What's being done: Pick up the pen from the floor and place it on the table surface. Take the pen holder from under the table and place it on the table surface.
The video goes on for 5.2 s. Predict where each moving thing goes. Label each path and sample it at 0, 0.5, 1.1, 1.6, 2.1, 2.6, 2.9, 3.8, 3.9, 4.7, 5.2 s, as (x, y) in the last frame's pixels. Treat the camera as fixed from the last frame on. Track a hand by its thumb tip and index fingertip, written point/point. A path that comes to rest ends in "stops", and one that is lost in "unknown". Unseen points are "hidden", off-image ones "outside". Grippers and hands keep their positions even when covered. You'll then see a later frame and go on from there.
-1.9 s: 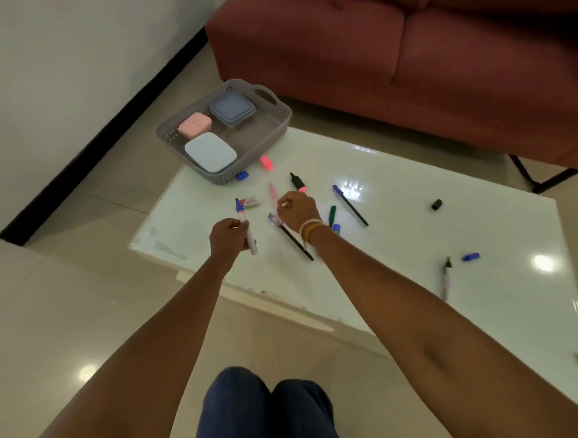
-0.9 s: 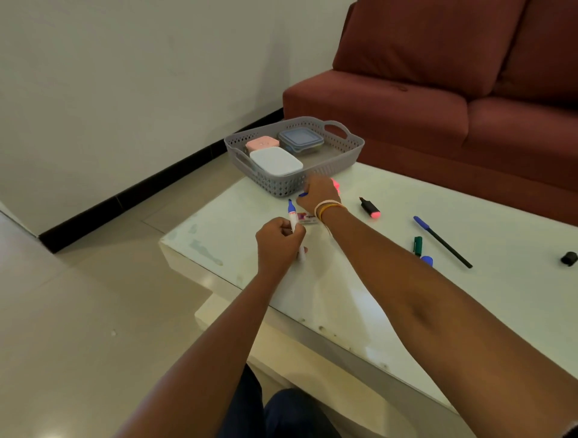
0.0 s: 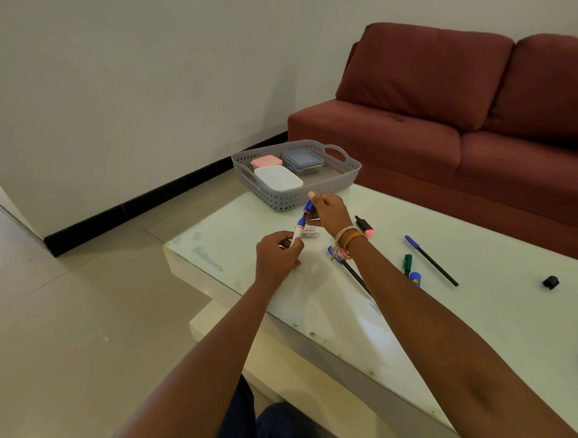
white marker with blue tip: (295, 238) (287, 239) (335, 275) stops
blue marker cap: (310, 206) (292, 220) (326, 251) stops
pinkish-beige pen holder: hidden hidden hidden hidden outside outside outside outside outside outside (485, 371)
left hand: (295, 240)/(300, 236) (286, 236)/(293, 242) (312, 256)/(306, 254) (328, 267)/(324, 262) (352, 294)/(353, 282) outside outside outside outside outside (433, 313)/(426, 326)
right hand: (309, 197)/(307, 210) (289, 209)/(289, 222) (340, 236)/(347, 245) (375, 253)/(372, 265) (450, 346)/(447, 358) outside outside outside outside outside (540, 348)/(526, 351)

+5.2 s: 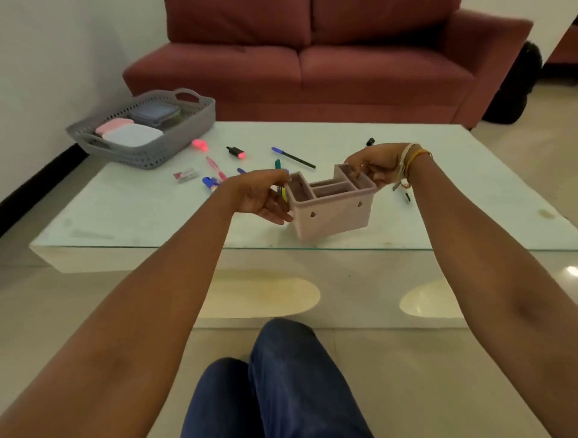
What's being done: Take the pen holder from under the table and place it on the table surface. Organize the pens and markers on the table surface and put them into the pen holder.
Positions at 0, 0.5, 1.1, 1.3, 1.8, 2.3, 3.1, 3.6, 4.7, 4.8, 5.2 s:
white marker with blue tip: (215, 189) (215, 189) (215, 189) (215, 189) (208, 186) (191, 150) (311, 166) (318, 165) stops
blue marker cap: (208, 182) (208, 182) (208, 182) (208, 182) (187, 167) (187, 122) (306, 138) (325, 138) stops
pinkish-beige pen holder: (331, 204) (331, 187) (335, 180) (335, 180) (335, 180) (335, 180) (334, 186) (359, 173) stops
white marker with black tip: (406, 193) (406, 193) (406, 193) (406, 193) (406, 193) (406, 193) (406, 193) (406, 193) (368, 181) (368, 184) (368, 189)
black marker cap: (370, 142) (370, 142) (370, 142) (370, 142) (370, 142) (370, 142) (370, 142) hidden (381, 161) stops
left hand: (290, 184)/(294, 198) (263, 172)/(268, 179) (200, 185)/(202, 192) (196, 180)/(199, 188) (172, 171)/(178, 174) (173, 171)/(179, 168) (337, 198)/(297, 168) (339, 200)/(314, 195) (373, 192)/(369, 185) stops
right hand: (355, 176)/(350, 181) (340, 156)/(334, 160) (234, 158)/(238, 157) (214, 179)/(227, 178) (183, 173)/(199, 165) (187, 135)/(188, 137) (299, 151)/(285, 135) (379, 138)/(368, 127) (390, 162)/(387, 158) (392, 157)/(386, 157) (389, 155)/(385, 162)

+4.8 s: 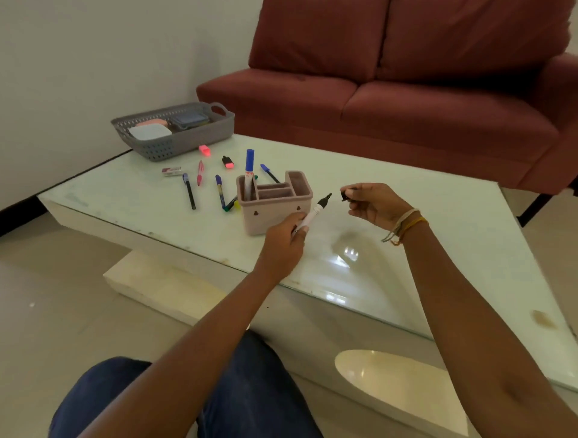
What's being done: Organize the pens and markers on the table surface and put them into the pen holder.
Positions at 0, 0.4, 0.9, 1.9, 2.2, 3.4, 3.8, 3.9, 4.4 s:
white marker with black tip: (311, 216) (310, 222) (310, 221) (306, 206) (278, 167) (266, 182) stops
black marker cap: (344, 195) (341, 199) (333, 203) (321, 179) (303, 130) (265, 165) stops
left hand: (304, 224)/(307, 215) (304, 225)/(308, 216) (303, 224)/(306, 216) (297, 220)/(301, 220) (256, 217)/(246, 223) (275, 229)/(259, 210) (183, 167)/(190, 168) (178, 153)/(184, 154) (206, 139)/(202, 137)
right hand: (346, 194)/(339, 193) (341, 191)/(331, 196) (335, 194)/(322, 200) (313, 185)/(319, 175) (289, 139)/(297, 125) (252, 137)/(243, 132) (209, 150)/(215, 151) (215, 151)/(228, 153) (224, 156)/(234, 155)

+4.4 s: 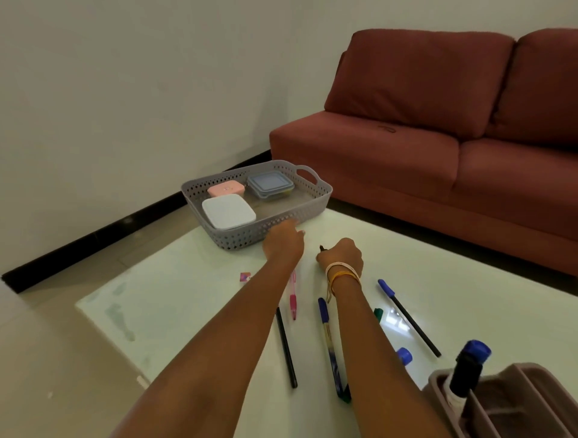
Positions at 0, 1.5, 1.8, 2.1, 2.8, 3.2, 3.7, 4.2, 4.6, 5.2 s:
pinkish-beige pen holder: (510, 406) (510, 406) (510, 406) (510, 406) (497, 431) outside outside outside outside outside
black and pink highlighter: (323, 250) (323, 328) (354, 357) outside (502, 398) (493, 388) (494, 406) hidden hidden hidden
pink highlighter cap: hidden (329, 347) (364, 382) outside outside outside outside stops
left hand: (299, 228)/(292, 221) (329, 322)/(319, 302) (346, 332)/(352, 316) (411, 384)/(397, 343) outside/(431, 404) outside/(435, 400) outside/(434, 396) outside/(468, 429) outside/(453, 427) outside/(425, 432)
right hand: (322, 254)/(334, 252) (325, 343)/(312, 324) (349, 369)/(339, 334) outside/(508, 434) (526, 400)/(502, 370) (525, 391)/(496, 370) (536, 402)/(522, 360) outside/(537, 371) outside/(576, 388) outside

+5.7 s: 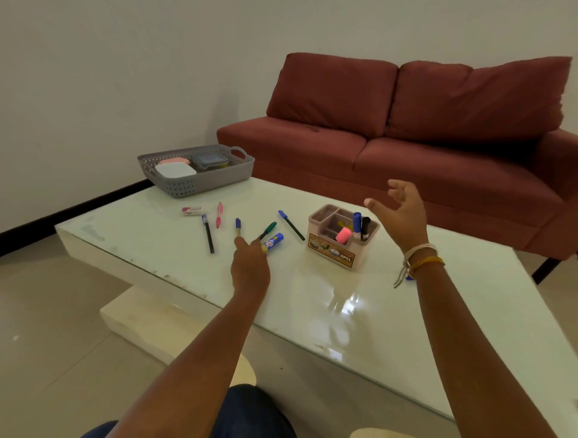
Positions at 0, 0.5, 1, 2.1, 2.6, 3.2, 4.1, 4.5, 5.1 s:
blue and yellow glue stick: (270, 243) (325, 209) (347, 183) (337, 223) stops
small white and pink eraser: (191, 210) (191, 210) (191, 210) (191, 210) (191, 210) (194, 199) (328, 224) (332, 231) (332, 231)
left hand: (258, 250)/(256, 247) (310, 215)/(308, 209) (326, 243)/(313, 221) (314, 265)/(300, 245) (195, 252)/(183, 231) (184, 245)/(186, 223) (254, 263)/(256, 263) (243, 258)/(245, 262) (246, 254)/(239, 252)
right hand: (366, 200)/(388, 183) (342, 211)/(325, 191) (343, 194)/(348, 188) (333, 192)/(330, 194) (214, 217)/(214, 220) (193, 204)/(198, 202) (332, 218)/(334, 205) (319, 204)/(320, 201) (255, 232)/(266, 234)

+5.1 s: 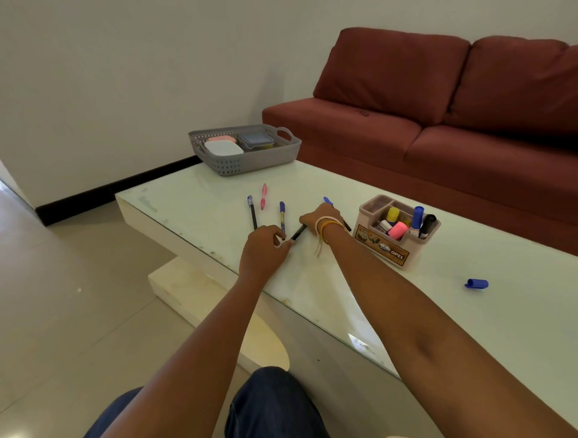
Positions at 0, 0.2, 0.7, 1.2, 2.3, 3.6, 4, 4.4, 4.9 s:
green-capped pen: (301, 230) (306, 225) (294, 235) (288, 227) (295, 238) (373, 205) stops
black pen with blue cap: (337, 212) (337, 212) (337, 212) (337, 212) (337, 212) (337, 212) (332, 204) (317, 213) (302, 223)
left hand: (291, 240)/(284, 237) (292, 236)/(284, 234) (274, 232)/(279, 228) (272, 230)/(271, 226) (290, 241)/(287, 233) (311, 244)/(316, 243) (279, 235)/(286, 233) (283, 231)/(289, 228) (301, 228)/(303, 226)
right hand: (301, 218)/(311, 222) (301, 220)/(308, 226) (297, 233)/(295, 234) (306, 226)/(300, 225) (299, 240)/(293, 240) (376, 185)/(375, 177) (328, 224)/(332, 212) (320, 226)/(323, 219) (305, 209)/(307, 205)

